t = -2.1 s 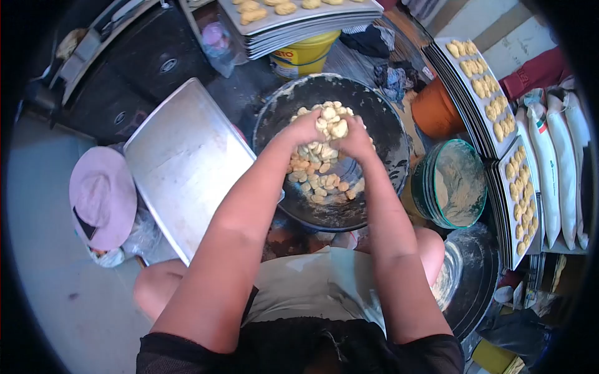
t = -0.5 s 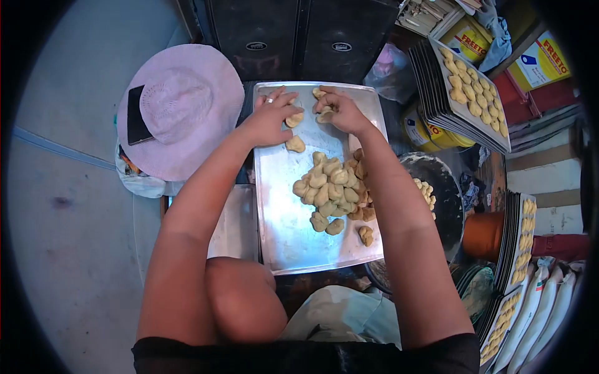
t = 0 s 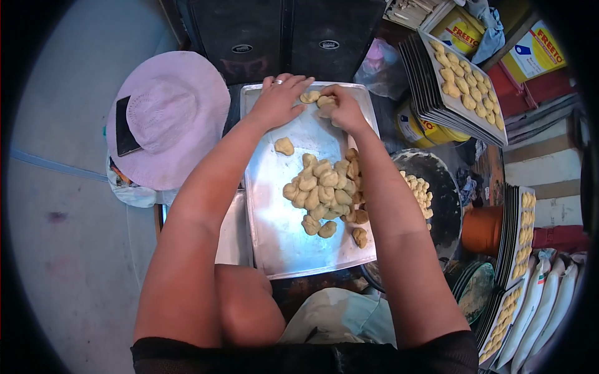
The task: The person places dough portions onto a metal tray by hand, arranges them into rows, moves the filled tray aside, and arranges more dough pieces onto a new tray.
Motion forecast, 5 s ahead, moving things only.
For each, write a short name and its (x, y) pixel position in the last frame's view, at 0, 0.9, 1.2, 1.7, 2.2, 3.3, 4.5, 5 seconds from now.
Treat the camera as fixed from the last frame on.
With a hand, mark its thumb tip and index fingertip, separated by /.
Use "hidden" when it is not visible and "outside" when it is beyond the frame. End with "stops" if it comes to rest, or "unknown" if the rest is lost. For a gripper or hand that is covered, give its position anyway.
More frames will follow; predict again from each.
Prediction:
round dough piece: (320, 92) (344, 92) stops
pear-shaped dough piece: (284, 146) (284, 146) (284, 146) (284, 146) (269, 124) (275, 114) stops
left hand: (309, 99)/(310, 83) (325, 101)/(332, 78) (280, 111)/(285, 85) (291, 103)/(296, 87) (273, 127)/(271, 114) (320, 123)/(326, 109) (306, 171)/(307, 157) (277, 136)/(278, 122)
right hand: (323, 109)/(327, 101) (345, 100)/(344, 84) (354, 111)/(354, 97) (334, 103)/(331, 82) (324, 136)/(319, 129) (348, 160)/(345, 149) (348, 153)/(345, 145) (303, 135)/(304, 121)

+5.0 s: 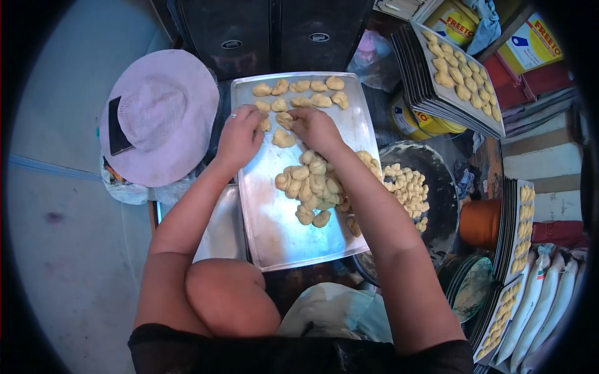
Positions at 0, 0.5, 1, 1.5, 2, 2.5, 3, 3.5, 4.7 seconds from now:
left hand: (263, 130)/(264, 116) (277, 132)/(284, 120) (299, 126)/(300, 118) (313, 169)/(315, 157) (267, 159)/(270, 147) (286, 150)/(292, 137) (304, 146)/(308, 135) (301, 148)/(308, 138) (264, 175)/(270, 158)
right hand: (290, 128)/(292, 114) (309, 130)/(309, 117) (320, 121)/(325, 113) (345, 124)/(348, 115) (288, 149)/(290, 136) (307, 142)/(315, 130) (316, 147)/(318, 133) (331, 157)/(336, 145) (280, 182)/(285, 165)

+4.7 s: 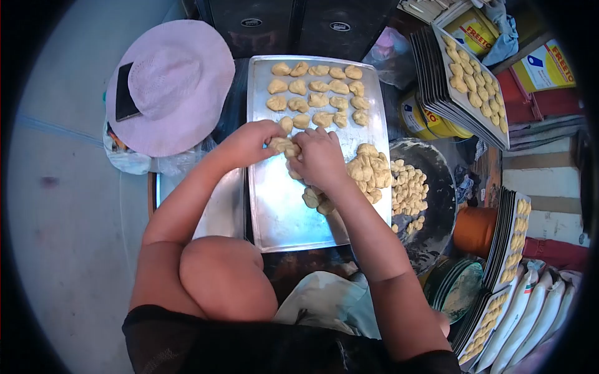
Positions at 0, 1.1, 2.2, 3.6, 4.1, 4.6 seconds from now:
left hand: (276, 153)/(284, 137) (330, 149)/(333, 141) (340, 120)/(343, 115) (306, 177)/(314, 168) (314, 179)/(327, 171) (326, 185)/(340, 179)
right hand: (292, 161)/(298, 145) (352, 140)/(350, 130) (359, 137)/(369, 129) (343, 168)/(344, 153) (353, 179)/(359, 169) (363, 167)/(366, 161)

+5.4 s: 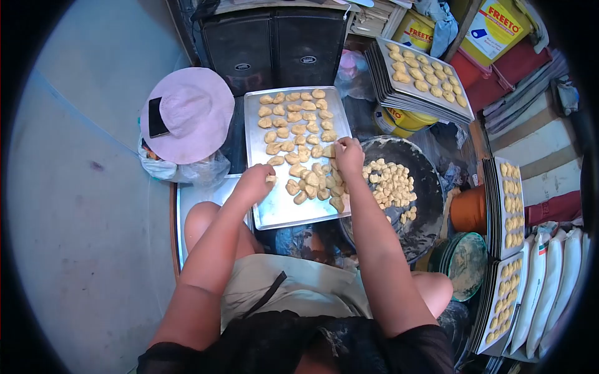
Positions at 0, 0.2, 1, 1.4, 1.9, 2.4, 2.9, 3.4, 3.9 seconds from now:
bunch of dough pieces: (316, 182) (316, 182) (317, 188) (319, 189) (391, 170) hidden hidden hidden hidden
left hand: (272, 184)/(272, 175) (276, 190)/(277, 178) (305, 207)/(309, 188) (312, 207)/(315, 185) (393, 174)/(386, 161) (282, 182)/(285, 168) (285, 179)/(283, 167) (305, 179)/(306, 169) (298, 179)/(295, 169)
right hand: (333, 147)/(338, 142) (320, 160)/(318, 148) (316, 189)/(330, 167) (318, 203)/(325, 187) (402, 175)/(403, 168) (360, 173)/(360, 165) (313, 184)/(316, 174) (321, 171)/(326, 162) (338, 168)/(338, 164)

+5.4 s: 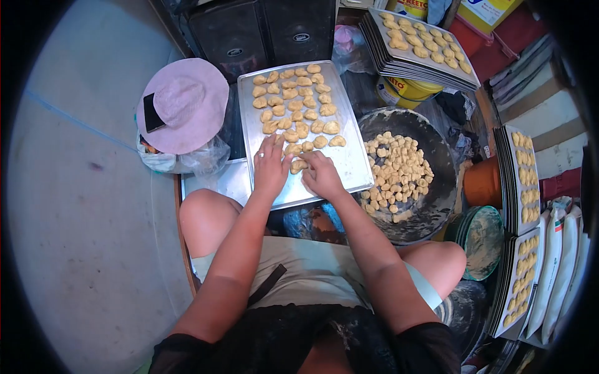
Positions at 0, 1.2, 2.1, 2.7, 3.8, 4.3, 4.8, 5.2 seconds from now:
left hand: (291, 158)/(281, 139) (276, 150)/(279, 144) (283, 147)/(281, 128) (277, 128)/(274, 113) (280, 129)/(279, 114) stops
right hand: (305, 172)/(300, 157) (299, 174)/(301, 161) (338, 132)/(340, 123) (329, 118)/(340, 109) (319, 97)/(321, 89) (315, 82)/(314, 77) (306, 76)/(303, 69) (307, 84)/(303, 80)

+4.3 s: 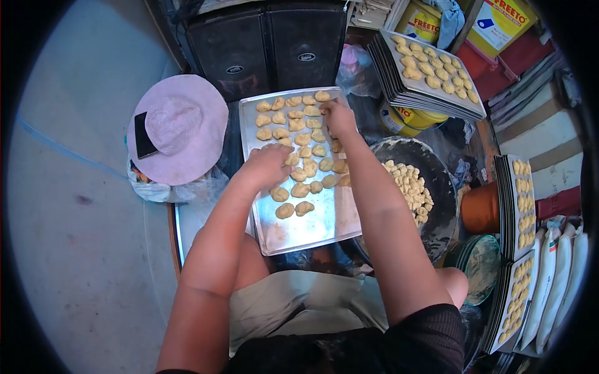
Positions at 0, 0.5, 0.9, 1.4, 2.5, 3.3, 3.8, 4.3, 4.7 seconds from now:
left hand: (292, 170)/(289, 150) (290, 169)/(288, 149) (291, 170)/(289, 150) (292, 170)/(290, 151) (303, 178)/(305, 168) (317, 195)/(318, 183) (301, 199)/(303, 181) (286, 177)/(287, 170) (270, 174)/(270, 164)
right hand: (325, 112)/(323, 107) (315, 104)/(311, 96) (315, 114)/(311, 109) (324, 141)/(320, 134) (346, 170)/(345, 160) (353, 189)/(350, 178) (338, 191)/(337, 174) (308, 201)/(305, 190) (306, 183)/(305, 172)

